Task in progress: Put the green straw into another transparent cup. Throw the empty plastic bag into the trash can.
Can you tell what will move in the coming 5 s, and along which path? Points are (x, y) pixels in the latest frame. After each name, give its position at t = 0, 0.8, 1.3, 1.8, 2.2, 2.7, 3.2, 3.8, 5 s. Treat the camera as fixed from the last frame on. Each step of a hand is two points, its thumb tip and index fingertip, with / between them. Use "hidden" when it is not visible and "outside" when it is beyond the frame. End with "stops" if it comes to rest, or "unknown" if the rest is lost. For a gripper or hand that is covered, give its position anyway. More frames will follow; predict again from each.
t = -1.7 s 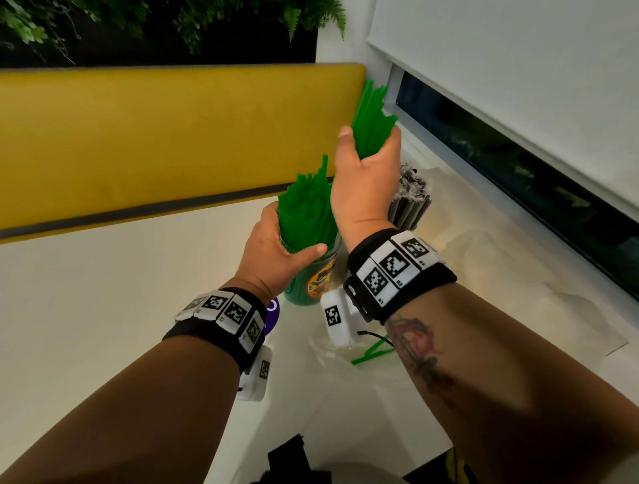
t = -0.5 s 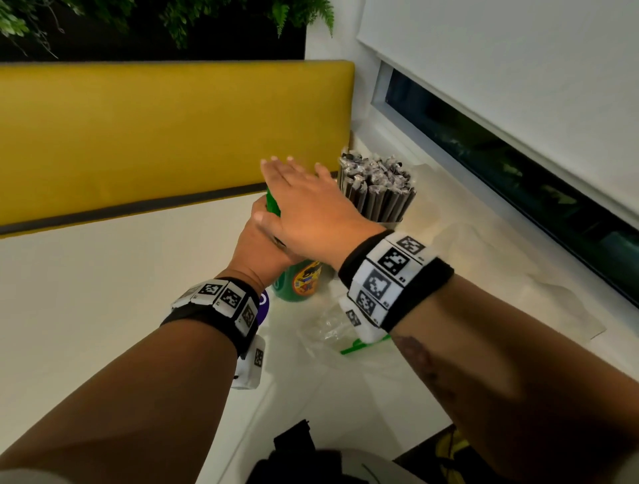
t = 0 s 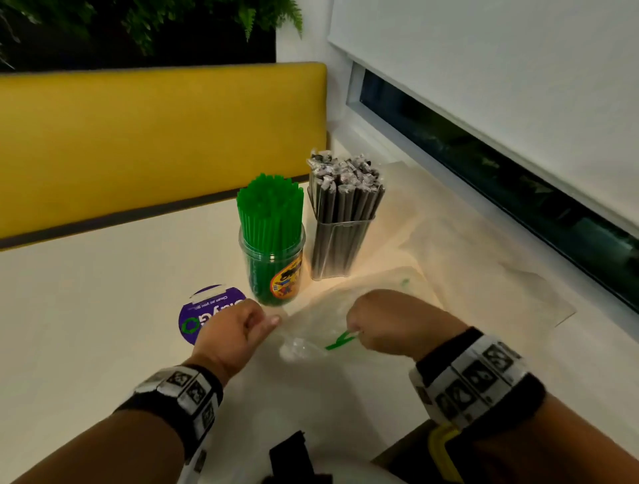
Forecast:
pair of green straws: (344, 339) (339, 325) (343, 332) (374, 303) (358, 174) (321, 155) hidden hidden hidden
clear plastic bag: (339, 317) (365, 298) (353, 321) (349, 333) (368, 331) (368, 331) (368, 331) (386, 319) (464, 270)
left hand: (281, 318)/(259, 327) (313, 303)/(301, 301) (313, 351)/(327, 319) (312, 348)/(295, 314) (295, 242)/(220, 176) (287, 254)/(235, 183) (294, 250)/(249, 192) (351, 322)/(344, 342) (410, 290)/(403, 300)
right hand: (362, 326)/(361, 332) (338, 328)/(325, 320) (337, 342)/(328, 334) (350, 292)/(339, 284) (356, 136)/(350, 134) (323, 126)/(318, 128) (261, 227)/(274, 165) (434, 290)/(453, 282) (585, 265)/(580, 252)

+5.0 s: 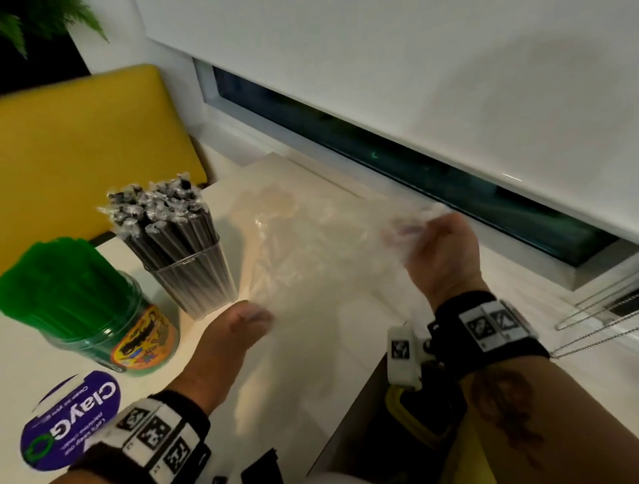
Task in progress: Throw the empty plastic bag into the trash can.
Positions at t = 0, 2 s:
clear plastic bag: (324, 264) (335, 318)
left hand: (272, 309)/(271, 320) (334, 316)/(331, 301)
right hand: (420, 224)/(409, 216) (344, 306)/(353, 277)

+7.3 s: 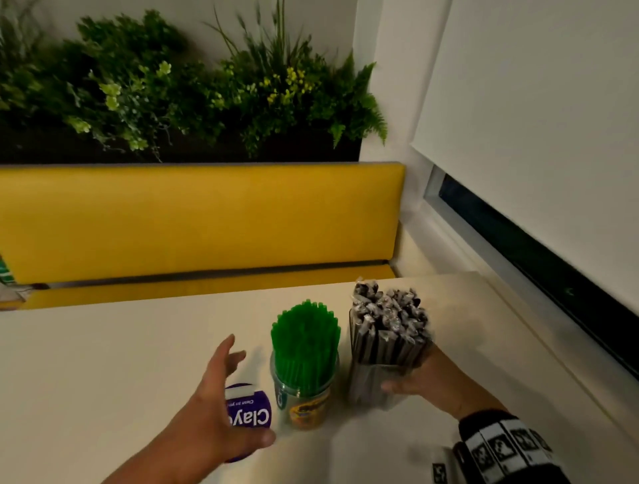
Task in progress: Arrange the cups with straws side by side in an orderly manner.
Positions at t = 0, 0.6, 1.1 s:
round clear cup of green straws: (305, 365) (299, 299) (301, 291)

